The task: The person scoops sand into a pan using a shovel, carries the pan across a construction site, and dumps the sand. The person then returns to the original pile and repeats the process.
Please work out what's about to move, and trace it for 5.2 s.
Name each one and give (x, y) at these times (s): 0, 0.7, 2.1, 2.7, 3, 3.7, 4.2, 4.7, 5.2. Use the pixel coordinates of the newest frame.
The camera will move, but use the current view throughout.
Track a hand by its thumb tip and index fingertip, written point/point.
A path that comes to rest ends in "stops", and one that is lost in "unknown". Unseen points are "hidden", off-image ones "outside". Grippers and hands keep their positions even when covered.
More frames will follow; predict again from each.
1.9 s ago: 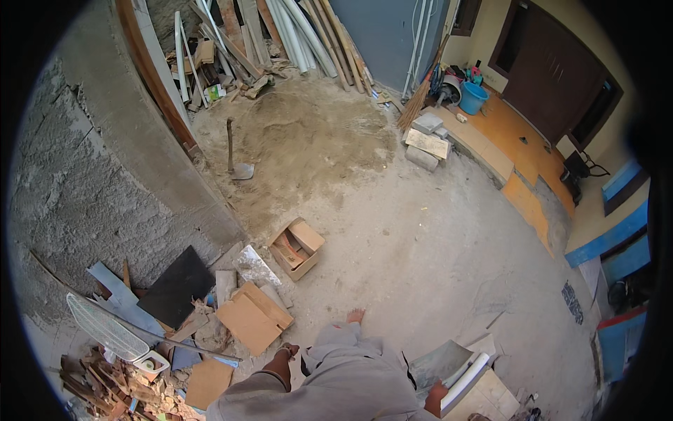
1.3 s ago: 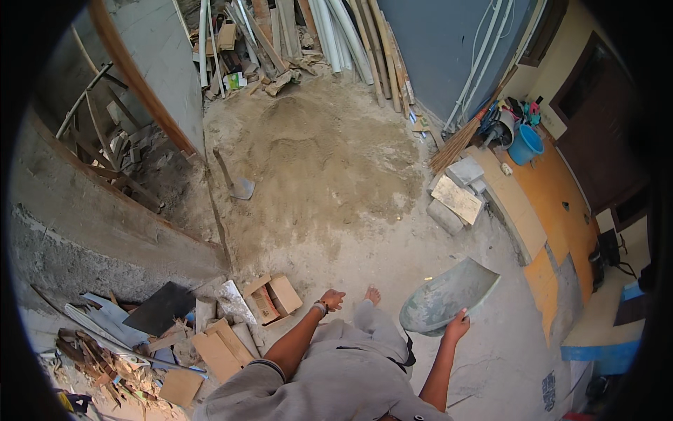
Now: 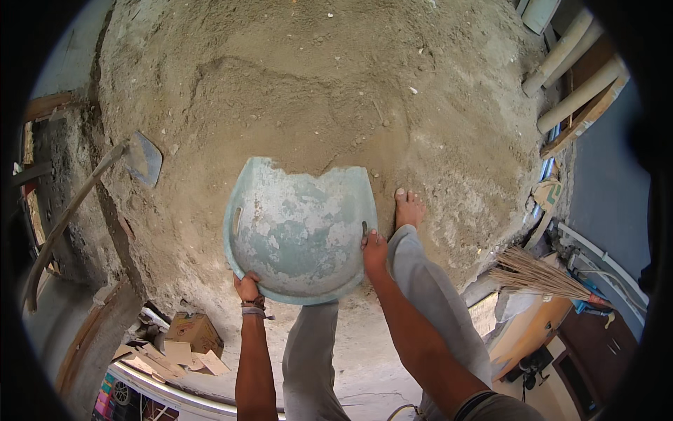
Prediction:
pale green plastic scoop pan: (301, 232) (324, 137) stops
hoe with wooden handle: (89, 184) (89, 184) outside outside outside (348, 172) (454, 7) (455, 38) (377, 152)
left hand: (253, 272)/(244, 258) (171, 302)/(183, 303) (178, 379)/(160, 350) outside (423, 57)/(389, 49) (199, 370)/(193, 364) (362, 137)/(355, 112) (429, 141)/(424, 121) (226, 345)/(218, 324)
right hand: (373, 227)/(366, 234) (451, 202)/(449, 205) outside outside outside (287, 147)/(301, 151) outside (445, 31)/(447, 33) (364, 128)/(374, 130)

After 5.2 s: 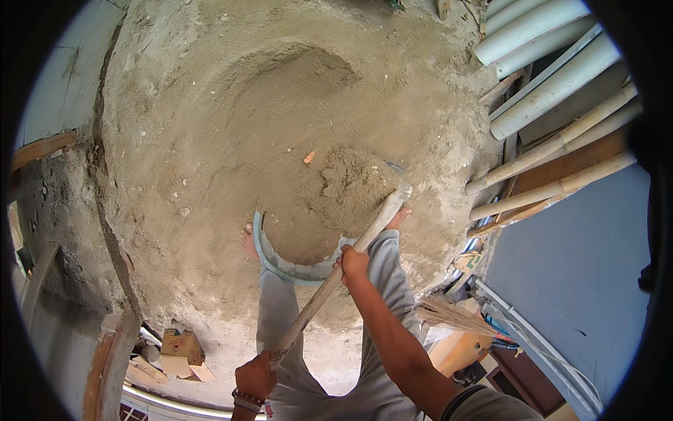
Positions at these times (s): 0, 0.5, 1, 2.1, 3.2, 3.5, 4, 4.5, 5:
hoe with wooden handle: (349, 261) (346, 297) (445, 196) (339, 242) (416, 94) (400, 122) (360, 215) (333, 314) (415, 163)
left hand: (273, 372)/(268, 362) (236, 420)/(230, 413) (382, 256)/(384, 254) (278, 385)/(273, 383) (387, 194)/(381, 184) (389, 241)/(381, 232) (334, 349)/(326, 341) outside (357, 277)/(356, 272)
right hand: (344, 246)/(349, 246) (307, 317)/(314, 321) (446, 177)/(447, 185) (325, 242)/(330, 244) (411, 62)/(415, 66) (388, 104)/(389, 107) (353, 199)/(352, 205) (317, 321)/(321, 321) (410, 143)/(413, 147)

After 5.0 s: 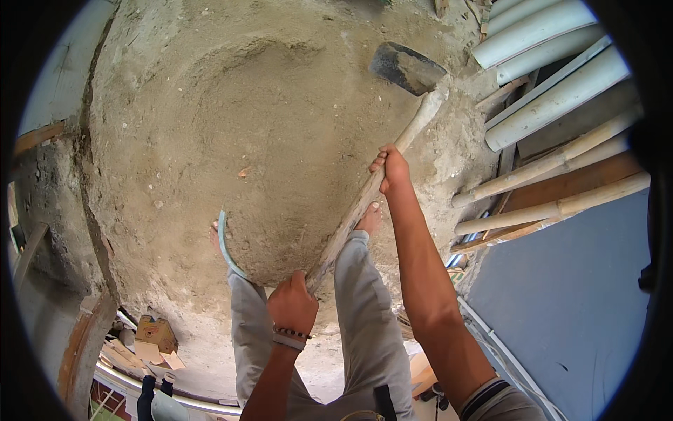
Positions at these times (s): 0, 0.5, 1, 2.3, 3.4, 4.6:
hoe with wooden handle: (381, 171) (398, 171) (324, 254) (289, 315) (352, 277) (321, 267)
left hand: (303, 290)/(301, 286) (359, 302)/(350, 291) (265, 388)/(259, 376) outside (329, 382)/(328, 379) (239, 386)/(236, 381)
right hand: (382, 147)/(385, 152) (390, 153)/(391, 157) (319, 246)/(317, 252) (255, 334)/(259, 339) (336, 251)/(344, 258) (316, 251)/(320, 258)

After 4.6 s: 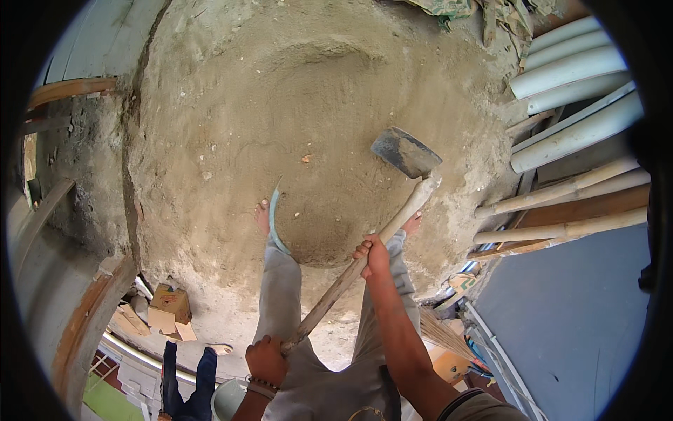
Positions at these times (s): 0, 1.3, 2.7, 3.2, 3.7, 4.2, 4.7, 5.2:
pale green plastic scoop pan: (322, 225) (322, 225) (322, 225) (322, 225) (322, 225) (322, 225) (322, 225) (332, 211)
hoe with wooden handle: (373, 248) (333, 294) (334, 298) (417, 188) (402, 125) (375, 147) stops
left hand: (278, 353)/(277, 348) (263, 409)/(260, 405) (241, 403)/(239, 400) (289, 367)/(266, 342) (226, 310)/(222, 297) (265, 238)/(259, 239) (253, 174)/(248, 187) (262, 177)/(255, 183)
right hand: (367, 235)/(370, 242) (320, 293)/(324, 295) (310, 302)/(316, 306) (417, 168)/(420, 177) (416, 143)/(396, 131) (372, 267)/(368, 270) (375, 219)/(365, 221) (375, 222)/(363, 224)

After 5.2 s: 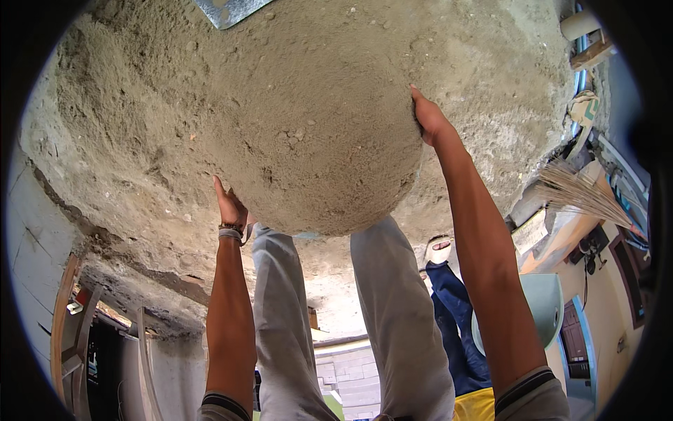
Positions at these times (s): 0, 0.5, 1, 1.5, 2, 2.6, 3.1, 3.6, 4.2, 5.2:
pale green plastic scoop pan: (313, 139) (316, 138) (310, 168) outside outside outside outside outside (347, 408) (304, 400)
left hand: (214, 177)/(231, 177) (211, 171)/(222, 168) (196, 201)/(201, 187) (120, 413)/(138, 347) unknown
right hand: (409, 91)/(398, 104) (413, 95)/(397, 100) (424, 124)/(403, 132) (496, 339)/(458, 310) outside outside outside (330, 419)/(328, 407) (320, 406)/(320, 395) (287, 397)/(289, 390)

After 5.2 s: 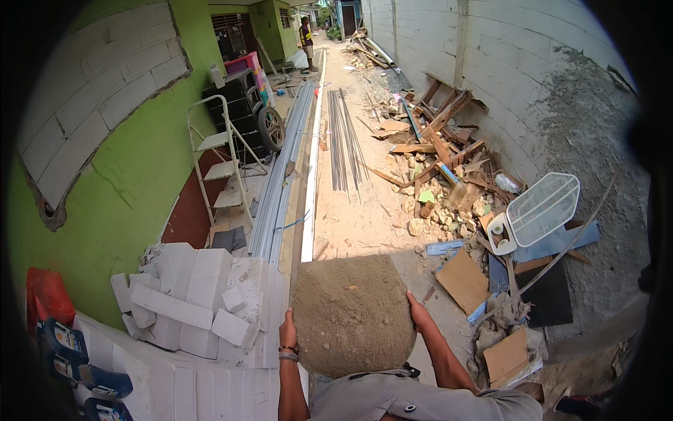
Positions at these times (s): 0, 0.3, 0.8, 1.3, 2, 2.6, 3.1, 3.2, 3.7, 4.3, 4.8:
pale green plastic scoop pan: (352, 314) (354, 250) (362, 159) (360, 113) (358, 83) (354, 68) (352, 62) (351, 60) (347, 53) (342, 49) (336, 48)
left hand: (288, 307)/(295, 315) (302, 234)/(308, 248) (324, 154)/(328, 167) (332, 105)/(335, 116) (339, 79)/(339, 87) (338, 64)/(341, 70) (340, 59)/(340, 64) (339, 59)/(339, 63) (336, 51)/(337, 54) (332, 48)/(333, 51) (327, 46)/(327, 50)
right hand: (408, 291)/(398, 301) (406, 236)/(397, 248) (397, 144)/(397, 157) (385, 102)/(385, 114) (374, 76)/(376, 84) (367, 64)/(368, 70) (364, 58)/(364, 63) (363, 56)/(362, 61) (357, 50)/(357, 53) (351, 46)/(351, 49) (344, 45)/(345, 48)

